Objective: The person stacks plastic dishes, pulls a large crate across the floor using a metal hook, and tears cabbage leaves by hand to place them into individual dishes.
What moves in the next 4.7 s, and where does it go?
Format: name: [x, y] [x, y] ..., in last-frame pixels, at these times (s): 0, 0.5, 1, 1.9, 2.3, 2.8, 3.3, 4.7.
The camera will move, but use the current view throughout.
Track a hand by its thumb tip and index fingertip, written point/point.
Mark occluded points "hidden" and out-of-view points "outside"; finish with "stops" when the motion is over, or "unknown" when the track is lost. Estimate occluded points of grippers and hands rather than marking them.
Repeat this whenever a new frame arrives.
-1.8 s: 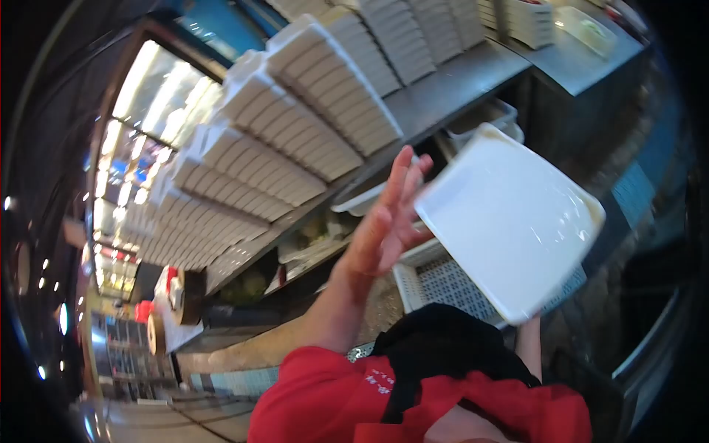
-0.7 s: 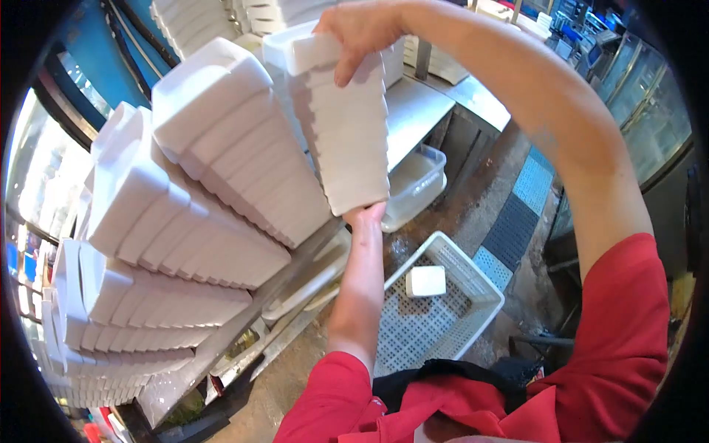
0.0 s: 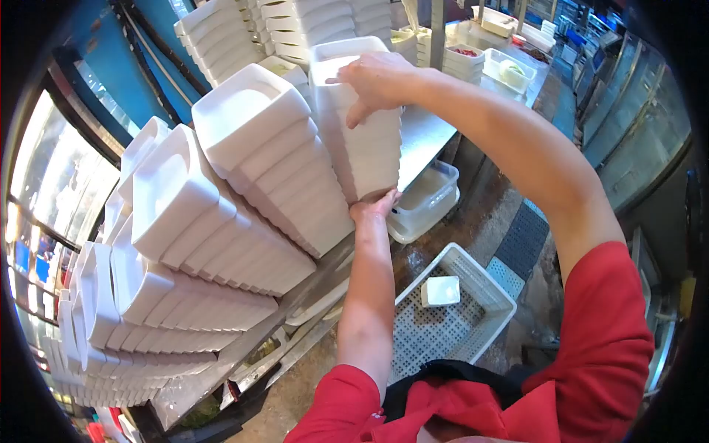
tall stack of white square dishes: [360, 127] [363, 129] [358, 130] [357, 149] stops
short stack of white square dishes: [441, 291] [441, 291] [441, 291] [441, 291] [438, 292] [443, 322] [534, 304] outside
left hand: [349, 193]/[382, 194] [348, 192]/[383, 191] [350, 192]/[382, 192] [391, 262]/[408, 254] [418, 282]/[425, 286] [429, 313]/[435, 320] [538, 274]/[526, 268] outside
right hand: [361, 129]/[348, 88] [345, 122]/[345, 84] [396, 66]/[387, 85] [456, 241]/[451, 247] [459, 285]/[457, 288] [461, 302]/[455, 302] [553, 303]/[534, 298] outside

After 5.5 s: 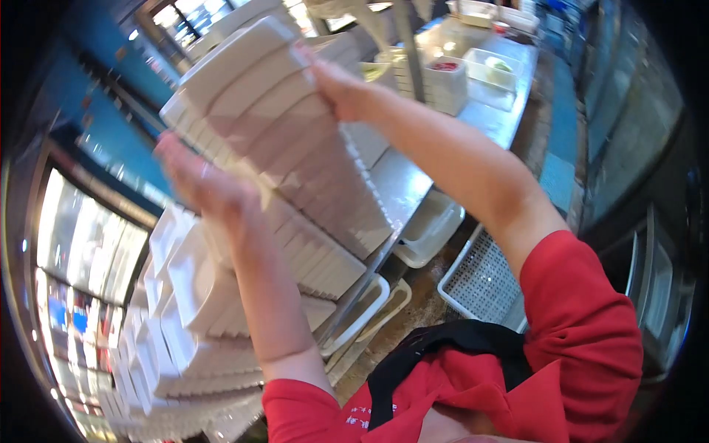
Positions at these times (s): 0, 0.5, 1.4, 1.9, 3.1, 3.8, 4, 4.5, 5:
short stack of white square dishes: [266, 105] [282, 107] [312, 110] stops
large white perforated crate: [487, 282] [487, 282] [487, 282] [487, 282] [548, 277] [504, 268] [509, 268] [521, 255] [541, 217]
long metal hook: hidden hidden hidden outside [502, 401] [510, 408] [503, 400] [511, 375] [545, 319]
left hand: [169, 143]/[177, 125] [477, 285]/[490, 269] [491, 401]/[493, 386] [462, 358]/[460, 345] [568, 254]/[555, 258] [490, 253]/[476, 238] [471, 280]/[456, 280] [478, 262]/[474, 271] [508, 217]/[500, 219]
right hand: [296, 47]/[275, 82] [548, 367]/[548, 364] unknown

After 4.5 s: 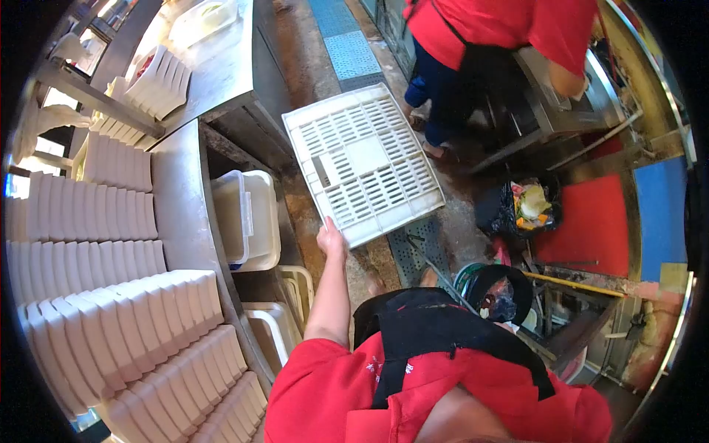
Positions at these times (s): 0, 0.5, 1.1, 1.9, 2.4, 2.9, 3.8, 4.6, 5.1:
large white perforated crate: [363, 164] [354, 116] [343, 75] [317, 24] outside outside outside outside outside
long metal hook: [456, 293] [437, 225] [397, 129] [360, 37] outside outside outside outside outside
left hand: [326, 216]/[332, 224] [317, 146]/[312, 154] [301, 93]/[307, 94] [292, 24]/[289, 26] outside outside outside outside outside
right hand: [482, 335]/[483, 332] [474, 274]/[470, 269] [451, 163]/[450, 166] [390, 48]/[392, 52] outside outside outside outside outside

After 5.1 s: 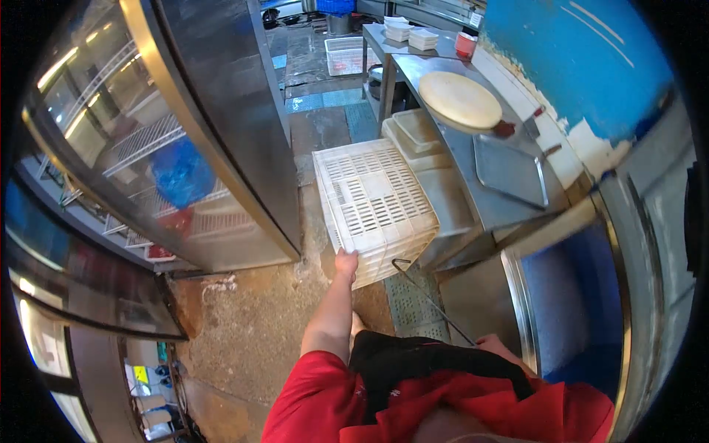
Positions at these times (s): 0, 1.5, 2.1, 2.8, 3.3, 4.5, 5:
large white perforated crate: [374, 208] [293, 34] [280, 44] [280, 44] [280, 44] hidden hidden
long metal hook: [441, 310] [326, 53] outside outside outside hidden hidden
left hand: [352, 250]/[347, 248] [289, 88]/[289, 91] [264, 79]/[260, 88] [259, 63]/[259, 70] [265, 66]/[267, 73] [330, 87]/[334, 93] [341, 106]/[342, 111]
right hand: [468, 349]/[470, 347] [329, 55]/[332, 57] outside outside outside outside outside

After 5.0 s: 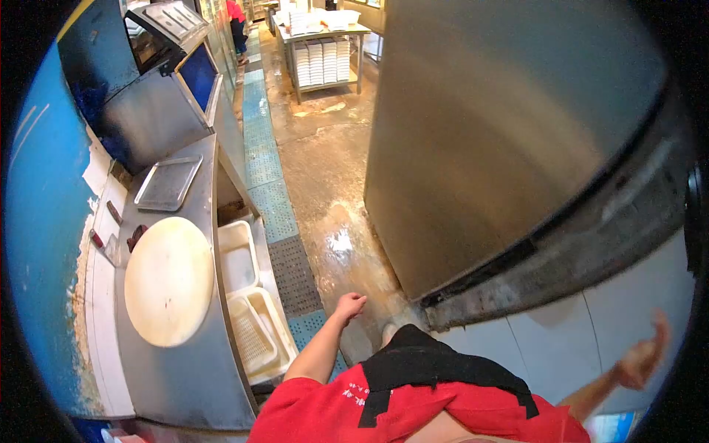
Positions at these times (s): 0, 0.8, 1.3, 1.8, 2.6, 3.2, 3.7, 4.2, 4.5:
left hand: [366, 296]/[365, 298] [249, 4]/outside outside [234, 0]/outside outside outside outside stops
right hand: [634, 362]/[649, 330] outside outside outside outside outside outside outside outside

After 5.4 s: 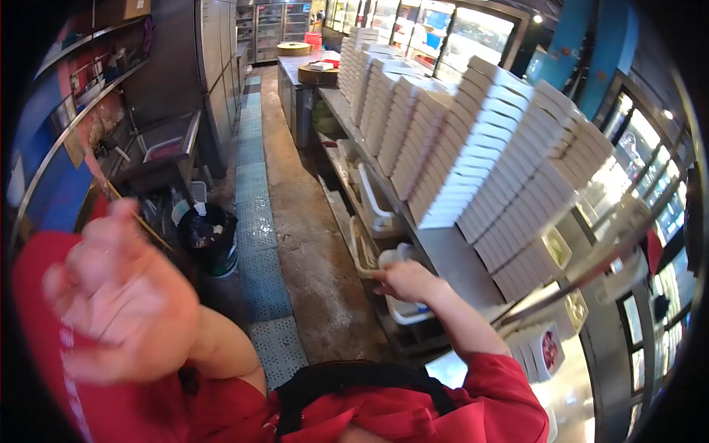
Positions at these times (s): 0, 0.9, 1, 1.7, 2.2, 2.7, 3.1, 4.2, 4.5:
translucent plastic tub of cabbage: [348, 157] [348, 157] [348, 157] [327, 155] [312, 173] [306, 209] [309, 250] [468, 345] [466, 355]
left hand: [75, 370]/[67, 268] [278, 185]/[277, 184] [277, 175]/[278, 174] [296, 139]/[296, 140] [280, 166]/[288, 167] [279, 187]/[285, 194] [316, 211]/[323, 219] [471, 309]/[488, 314] [472, 313]/[484, 316]
right hand: [381, 293]/[382, 282] [336, 167]/[336, 178] [345, 166]/[347, 176] [316, 180]/[319, 182] [296, 205]/[300, 205] [264, 236]/[268, 239] [241, 255]/[247, 262] [403, 350]/[392, 350] [441, 365]/[449, 375]

